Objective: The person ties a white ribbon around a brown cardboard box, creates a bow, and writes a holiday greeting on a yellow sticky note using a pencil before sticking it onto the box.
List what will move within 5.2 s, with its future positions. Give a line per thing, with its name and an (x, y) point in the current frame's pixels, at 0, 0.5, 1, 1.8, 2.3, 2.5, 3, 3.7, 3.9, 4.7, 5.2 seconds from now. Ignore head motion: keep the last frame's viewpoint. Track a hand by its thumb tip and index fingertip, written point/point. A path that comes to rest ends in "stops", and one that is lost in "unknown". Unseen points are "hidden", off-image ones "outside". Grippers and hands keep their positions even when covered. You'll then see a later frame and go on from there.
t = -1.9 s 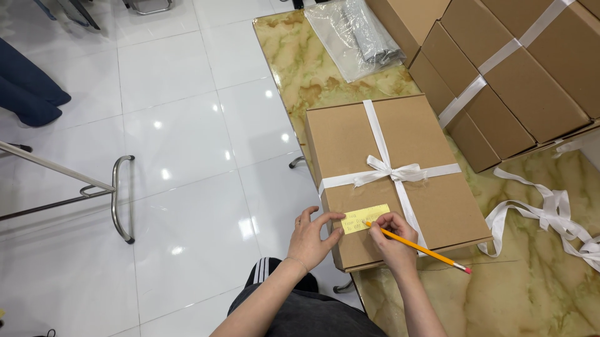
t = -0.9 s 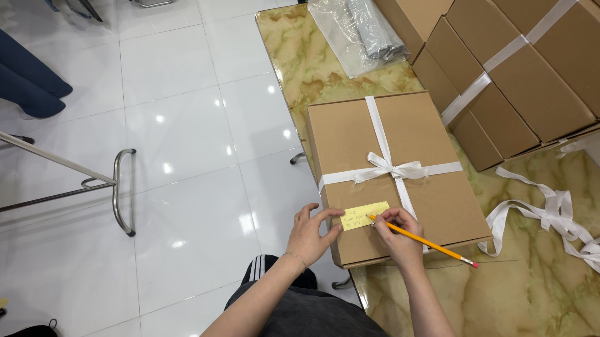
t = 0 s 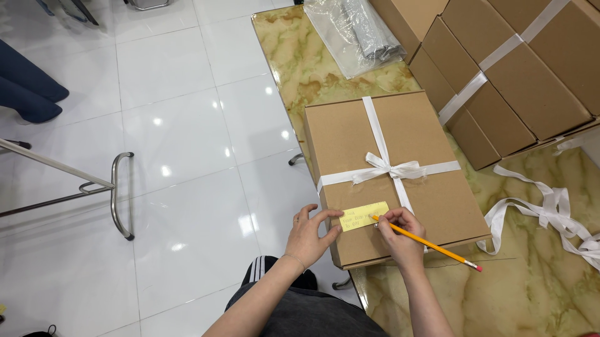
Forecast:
yellow pencil with pink eraser: (426, 242) (422, 243) (427, 242) (429, 245) (427, 244) (428, 244) (426, 244) (426, 246) (434, 244) (401, 255) (404, 254)
right hand: (382, 220)/(383, 221) (381, 221)/(382, 223) (383, 218)/(385, 218) (388, 219)/(389, 220) (386, 220)/(386, 221) (386, 221)/(387, 223) (386, 219)/(387, 220) (388, 220)/(389, 221) (391, 220)/(391, 221) (359, 227)/(368, 241) (362, 226)/(371, 241)

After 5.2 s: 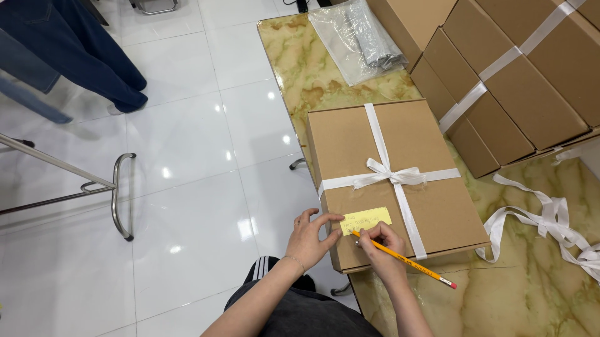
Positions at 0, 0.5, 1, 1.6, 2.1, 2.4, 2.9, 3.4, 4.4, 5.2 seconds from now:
yellow pencil with pink eraser: (403, 259) (406, 259) (414, 259) (409, 254) (409, 254) (409, 254) (413, 254) (413, 256) (486, 292) (480, 286)
yellow sticky note: (365, 220) (365, 220) (365, 220) (365, 220) (365, 220) (365, 220) (365, 220) (365, 220) (365, 220) (447, 175)
left hand: (340, 232)/(341, 219) (339, 233)/(341, 219) (339, 233)/(340, 219) (339, 233)/(341, 219) (339, 232)/(341, 219) (339, 233)/(341, 219) (338, 232)/(341, 219) (339, 233)/(341, 220) (352, 234)/(342, 221) (390, 193)/(379, 172)
right hand: (362, 231)/(371, 245) (365, 230)/(372, 244) (373, 225)/(377, 238) (366, 231)/(376, 244) (366, 229)/(373, 243) (368, 228)/(376, 242) (371, 228)/(379, 242) (373, 232)/(383, 243) (474, 298)/(476, 306) (464, 176)/(463, 165)

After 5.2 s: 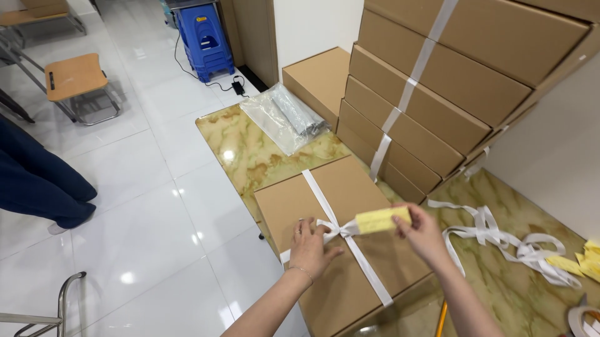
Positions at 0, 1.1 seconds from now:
yellow sticky note: (382, 220) (340, 233)
left hand: (342, 250)/(329, 232) (303, 247)/(280, 228)
right hand: (395, 218)/(391, 208) (382, 220)/(383, 209)

